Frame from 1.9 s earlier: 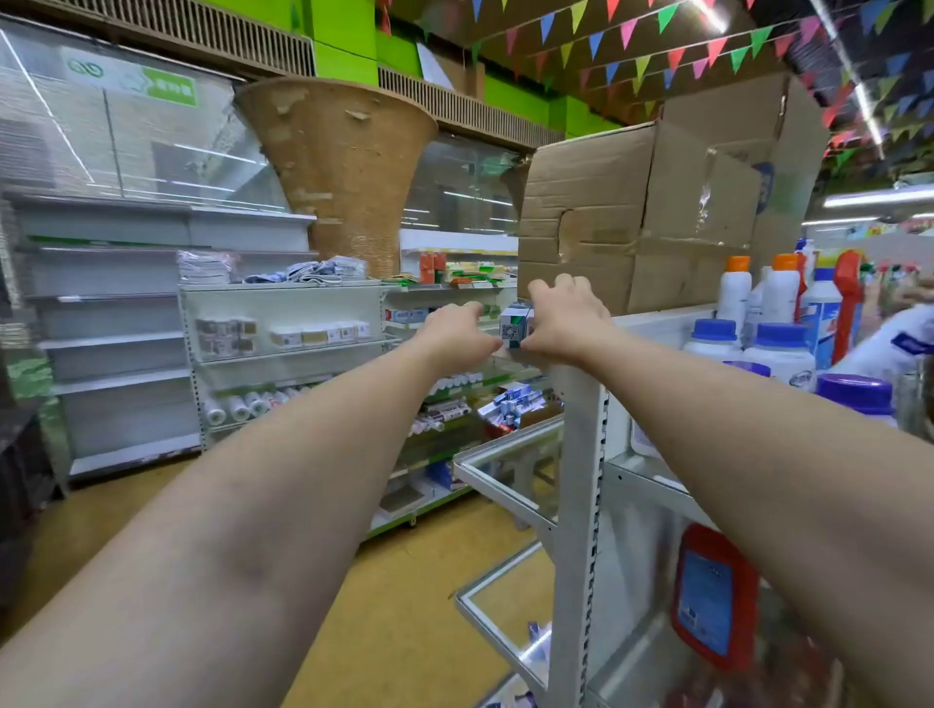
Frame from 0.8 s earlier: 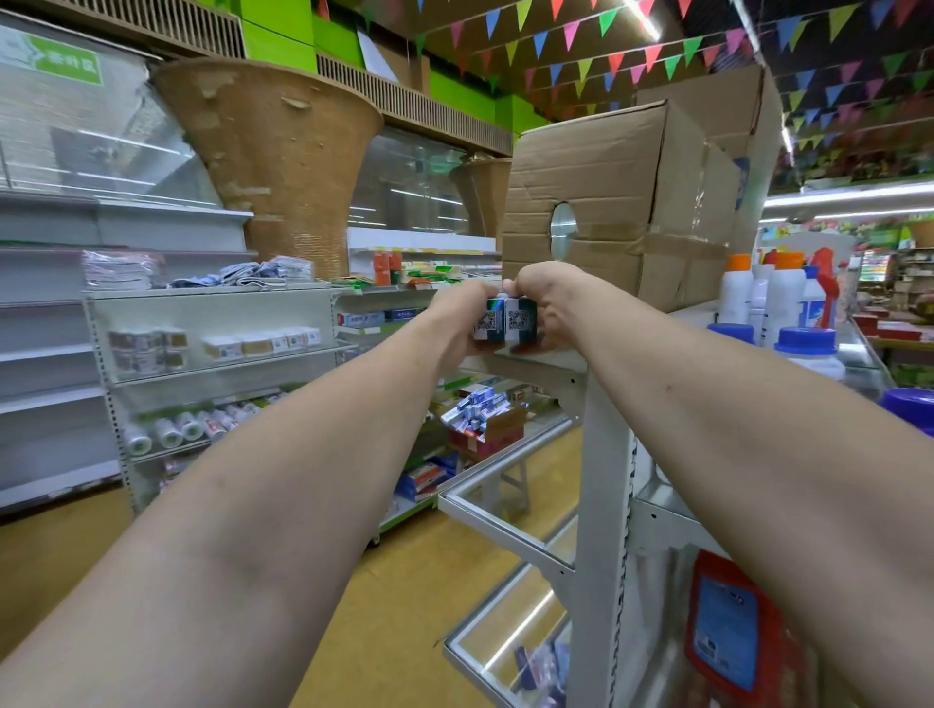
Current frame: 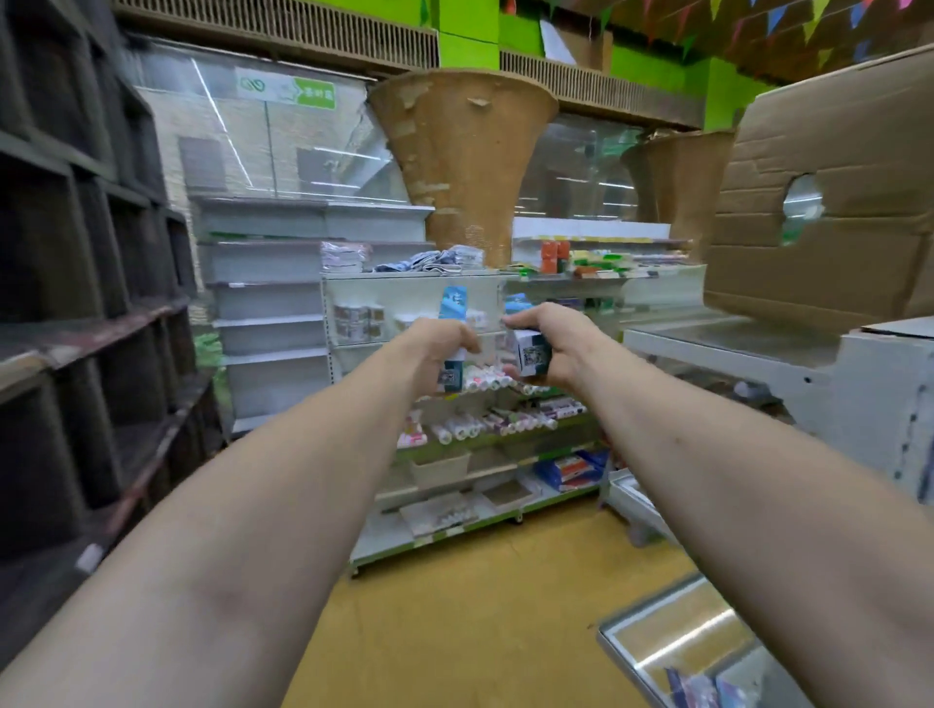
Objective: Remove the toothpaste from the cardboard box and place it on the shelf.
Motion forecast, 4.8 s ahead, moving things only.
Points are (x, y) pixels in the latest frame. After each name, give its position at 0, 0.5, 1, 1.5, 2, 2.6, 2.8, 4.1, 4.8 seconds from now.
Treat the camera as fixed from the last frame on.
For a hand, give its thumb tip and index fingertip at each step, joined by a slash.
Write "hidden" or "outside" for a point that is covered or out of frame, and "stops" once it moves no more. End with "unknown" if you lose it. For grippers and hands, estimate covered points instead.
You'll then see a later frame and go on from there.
teal and white toothpaste box: (452, 339) (371, 377) (419, 384) (489, 385) (560, 377) (664, 389) (688, 386) (779, 358) (730, 335)
teal and white toothpaste box: (525, 339) (436, 379) (463, 387) (524, 402) (586, 393) (691, 400) (714, 394) (805, 357) (751, 335)
left hand: (482, 353)/(467, 346) (382, 394)/(375, 382) (430, 394)/(422, 390) (497, 394)/(489, 391) (565, 383)/(561, 379) (666, 395)/(664, 392) (691, 392)/(687, 388) (784, 361)/(779, 361) (737, 337)/(731, 337)
right hand: (499, 327)/(501, 327) (419, 379)/(419, 376) (450, 380)/(451, 387) (509, 398)/(516, 405) (576, 391)/(581, 394) (679, 394)/(691, 402) (703, 387)/(715, 396) (797, 354)/(804, 358) (746, 334)/(746, 337)

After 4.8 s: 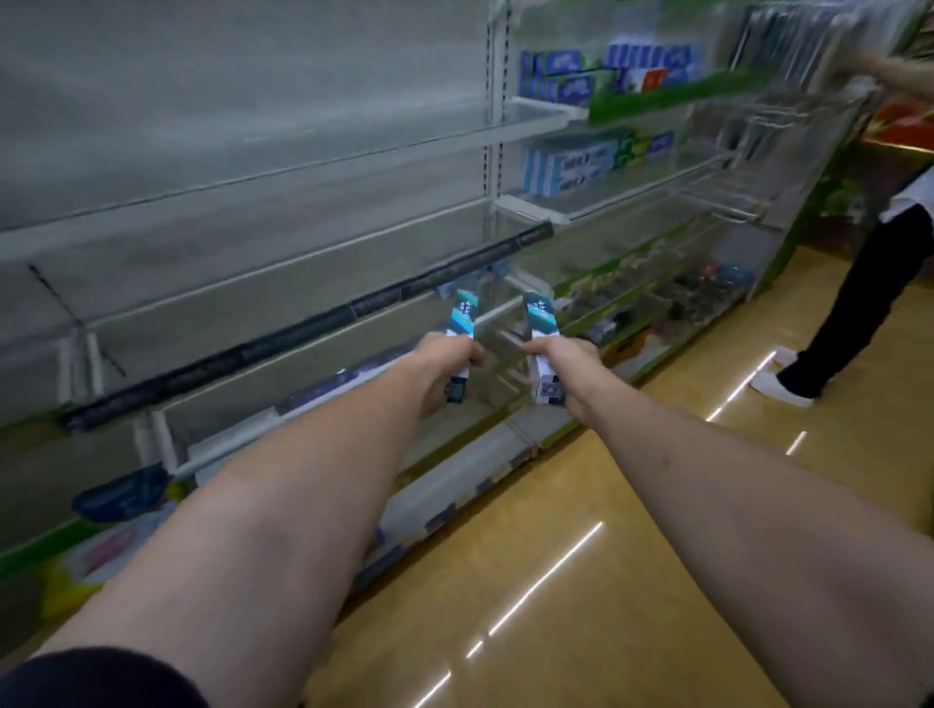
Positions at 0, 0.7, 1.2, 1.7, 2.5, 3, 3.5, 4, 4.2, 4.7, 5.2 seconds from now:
teal and white toothpaste box: (460, 345) (306, 300) (181, 330) (133, 318) (164, 296) (238, 304) (222, 302) (183, 298) (170, 296) (166, 290) (149, 292)
teal and white toothpaste box: (543, 347) (394, 272) (262, 292) (222, 292) (185, 265) (214, 273) (212, 277) (171, 277) (161, 275) (156, 271) (133, 272)
left hand: (481, 364)/(466, 353) (332, 309)/(313, 309) (181, 323)/(190, 333) (138, 308)/(141, 315) (192, 284)/(167, 305) (208, 296)/(199, 315) (198, 314)/(145, 308) (136, 311)/(109, 302) (123, 307)/(86, 298) (116, 305)/(83, 294) (103, 313)/(62, 310)
right hand: (520, 347)/(528, 349) (376, 281)/(375, 287) (267, 294)/(274, 298) (241, 300)/(234, 295) (196, 299)/(214, 295) (268, 318)/(275, 281) (264, 303)/(279, 287) (222, 297)/(233, 280) (211, 295)/(222, 278) (209, 287)/(217, 271) (165, 307)/(176, 269)

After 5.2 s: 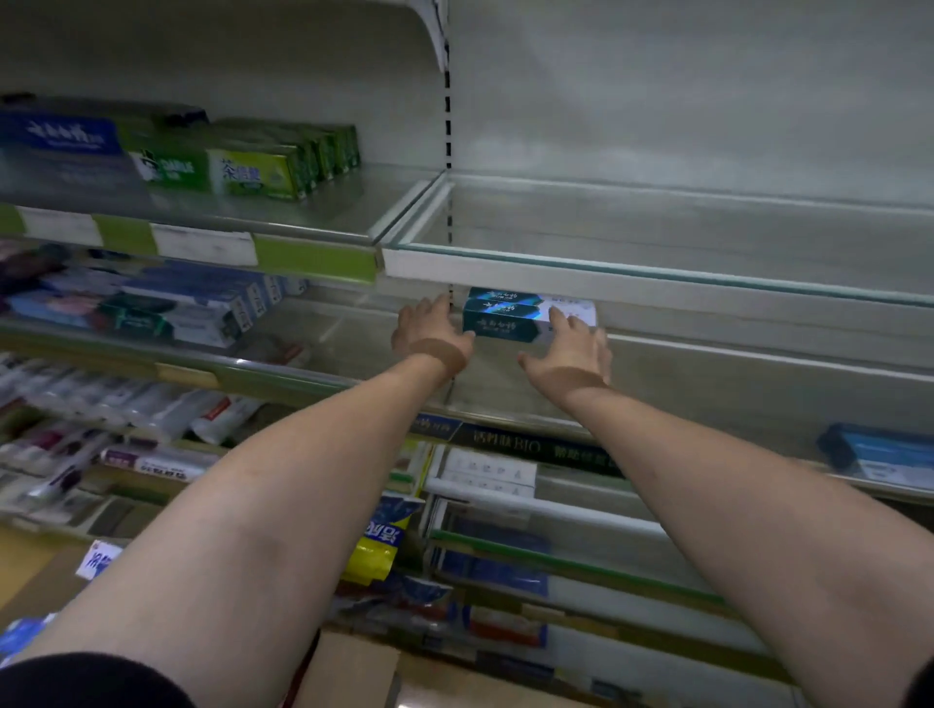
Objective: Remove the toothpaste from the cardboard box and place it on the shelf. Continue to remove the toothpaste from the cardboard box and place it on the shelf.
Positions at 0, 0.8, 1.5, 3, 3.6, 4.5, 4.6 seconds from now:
blue Darlie toothpaste box: hidden hidden hidden outside (151, 523) (779, 621) (801, 587)
blue Darlie toothpaste box: hidden hidden (41, 679) outside (243, 493) outside outside
left hand: (471, 329)/(447, 306) (162, 524)/(94, 495) outside outside (168, 513)/(141, 505) (823, 622)/(766, 595) (849, 589)/(783, 558)
right hand: (520, 351)/(553, 313) (235, 515)/(229, 439) (70, 667)/(92, 606) (3, 571)/(26, 551) (255, 513)/(281, 486) (909, 649)/(914, 632) (932, 625)/(923, 605)

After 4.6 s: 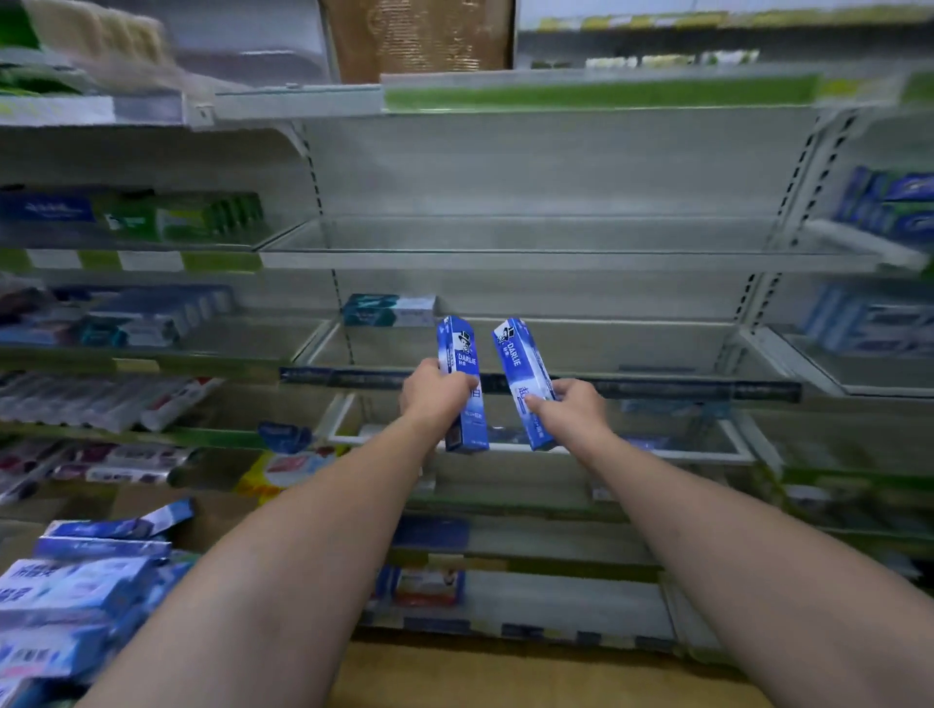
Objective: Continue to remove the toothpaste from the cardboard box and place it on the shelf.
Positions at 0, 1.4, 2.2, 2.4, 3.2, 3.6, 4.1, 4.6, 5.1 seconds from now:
blue Darlie toothpaste box: (463, 384) (450, 330) (467, 337) (488, 342) (513, 331) (515, 322) (515, 317) (513, 312) (498, 317)
blue Darlie toothpaste box: (525, 382) (502, 324) (492, 320) (498, 321) (514, 313) (516, 305) (514, 300) (512, 297) (500, 302)
left hand: (475, 376)/(460, 376) (458, 306)/(461, 320) (468, 321)/(472, 326) (483, 327)/(477, 336) (491, 328)/(475, 320) (487, 321)/(474, 317) (487, 314)/(472, 309) (483, 309)/(469, 302) (404, 336)/(387, 316)
right hand: (527, 395)/(533, 393) (510, 336)/(520, 333) (485, 347)/(499, 334) (505, 353)/(521, 339) (532, 331)/(549, 330) (536, 323)/(547, 318) (539, 319)/(549, 312) (540, 313)/(546, 303) (431, 354)/(447, 323)

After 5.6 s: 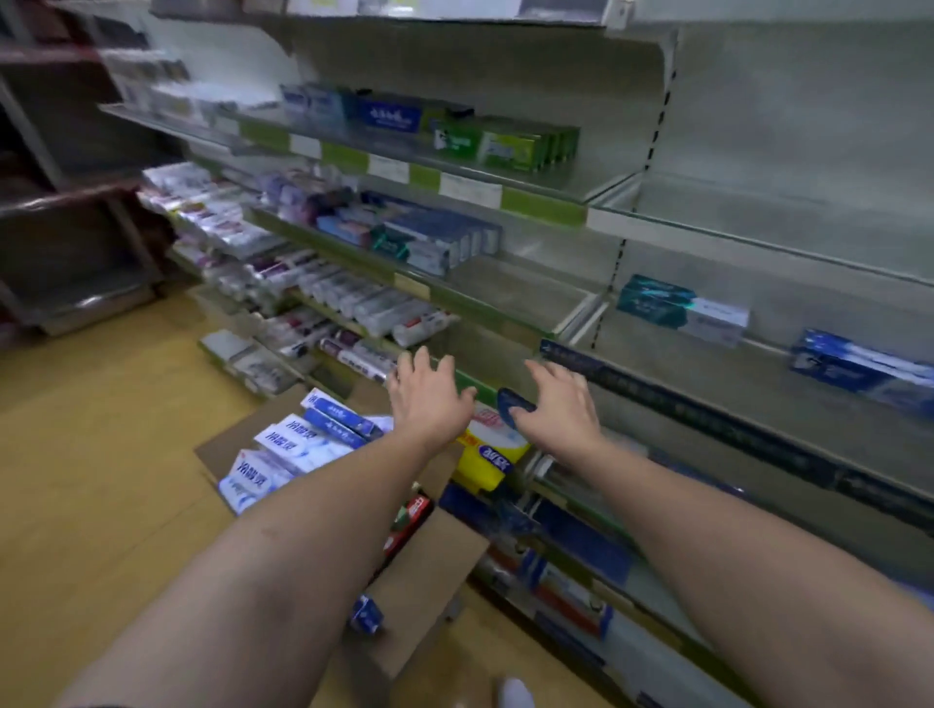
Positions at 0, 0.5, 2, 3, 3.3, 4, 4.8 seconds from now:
dark blue Yunnan Baiyao toothpaste box: hidden hidden (339, 422) (436, 409) (576, 425) outside outside
dark blue Yunnan Baiyao toothpaste box: hidden hidden (355, 403) (459, 372) (635, 398) outside outside
left hand: (473, 385)/(446, 358) (323, 415)/(293, 400) (340, 411)/(321, 417) (391, 347)/(384, 365) (532, 347)/(518, 366) outside outside
right hand: (512, 405)/(532, 358) (377, 409)/(386, 374) (355, 407)/(367, 409) (503, 362)/(491, 368) (652, 390)/(637, 388) outside outside

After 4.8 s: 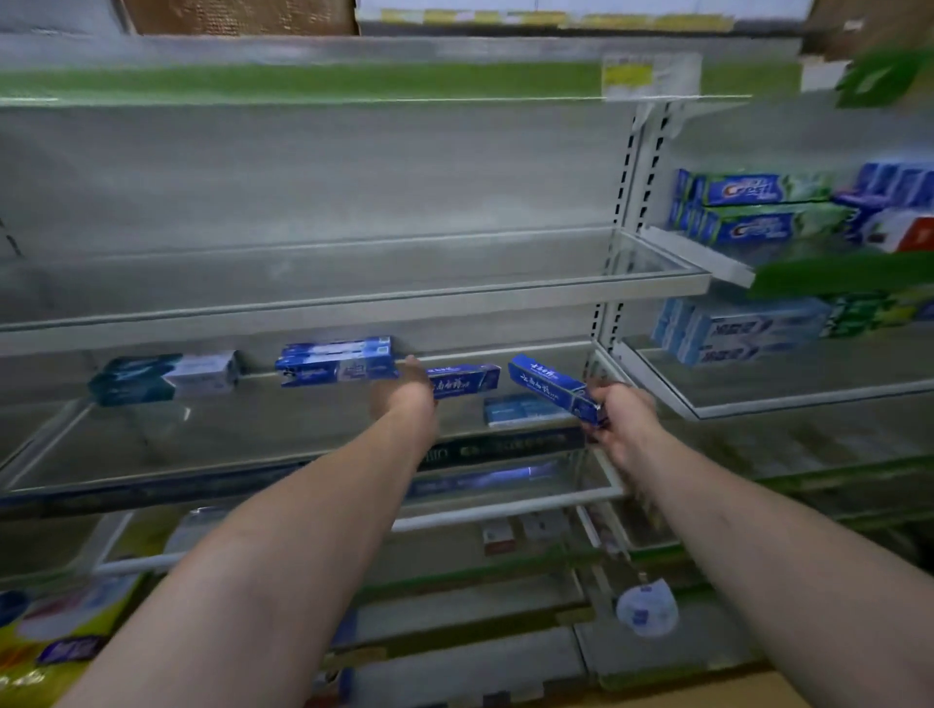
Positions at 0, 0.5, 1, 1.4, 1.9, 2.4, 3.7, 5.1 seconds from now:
dark blue Yunnan Baiyao toothpaste box: (445, 382) (477, 351) (484, 341) (514, 336) (503, 333) (502, 331) (483, 347) hidden
dark blue Yunnan Baiyao toothpaste box: (558, 390) (557, 370) (533, 364) (531, 355) (514, 346) (510, 343) (485, 360) hidden
left hand: (408, 353)/(402, 379) (453, 358)/(451, 360) (460, 345)/(440, 351) (495, 359)/(454, 341) (462, 356)/(456, 346) (457, 354)/(453, 345) (210, 485)/(165, 448) outside
right hand: (589, 396)/(589, 385) (588, 352)/(589, 357) (556, 365)/(567, 360) (550, 350)/(559, 354) (540, 346)/(543, 337) (532, 345)/(538, 340) (254, 491)/(286, 424) outside

